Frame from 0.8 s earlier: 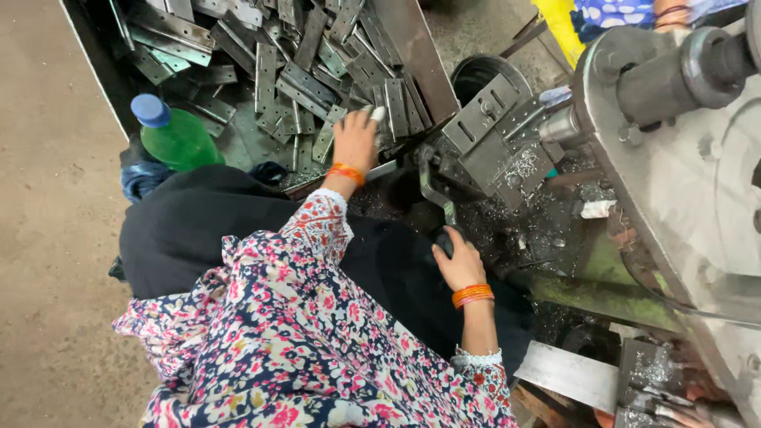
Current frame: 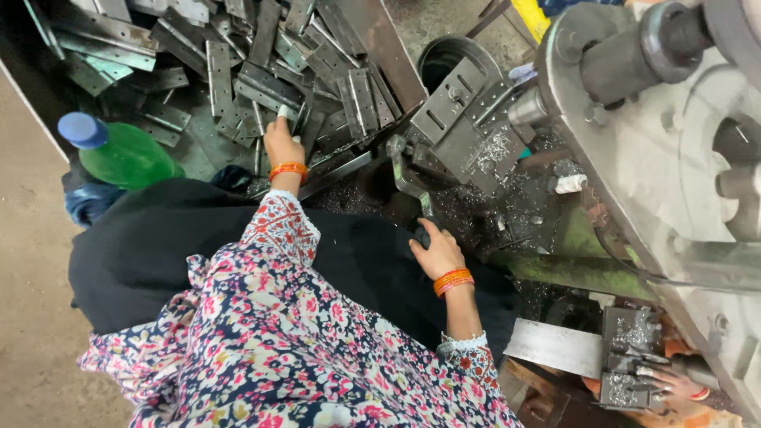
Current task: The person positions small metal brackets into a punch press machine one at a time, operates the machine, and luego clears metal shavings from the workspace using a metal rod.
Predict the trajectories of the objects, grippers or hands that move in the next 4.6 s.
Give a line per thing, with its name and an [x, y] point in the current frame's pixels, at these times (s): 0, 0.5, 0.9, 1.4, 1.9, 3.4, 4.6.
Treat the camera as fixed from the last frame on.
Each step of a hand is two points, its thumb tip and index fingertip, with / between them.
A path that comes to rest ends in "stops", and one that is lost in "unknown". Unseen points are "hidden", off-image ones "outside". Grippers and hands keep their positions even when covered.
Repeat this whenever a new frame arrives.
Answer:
perforated steel hinge bracket: [302, 126] [455, 123] [488, 108] [488, 104] [490, 104] [483, 107] [462, 133]
bent metal lever with black knob: [416, 196] [433, 201] [436, 203] [433, 199] [421, 215] [421, 219] [421, 212]
left hand: [296, 137]/[284, 115] [435, 133]/[432, 92] [442, 162]/[449, 144] [447, 157]/[445, 152] [444, 162]/[444, 154] [459, 143]/[459, 135] [428, 181]/[431, 169]
right hand: [411, 243]/[421, 219] [414, 240]/[426, 213] [415, 240]/[427, 213] [423, 227]/[437, 208] [403, 253]/[413, 229] [415, 241]/[424, 222] [410, 242]/[420, 221]

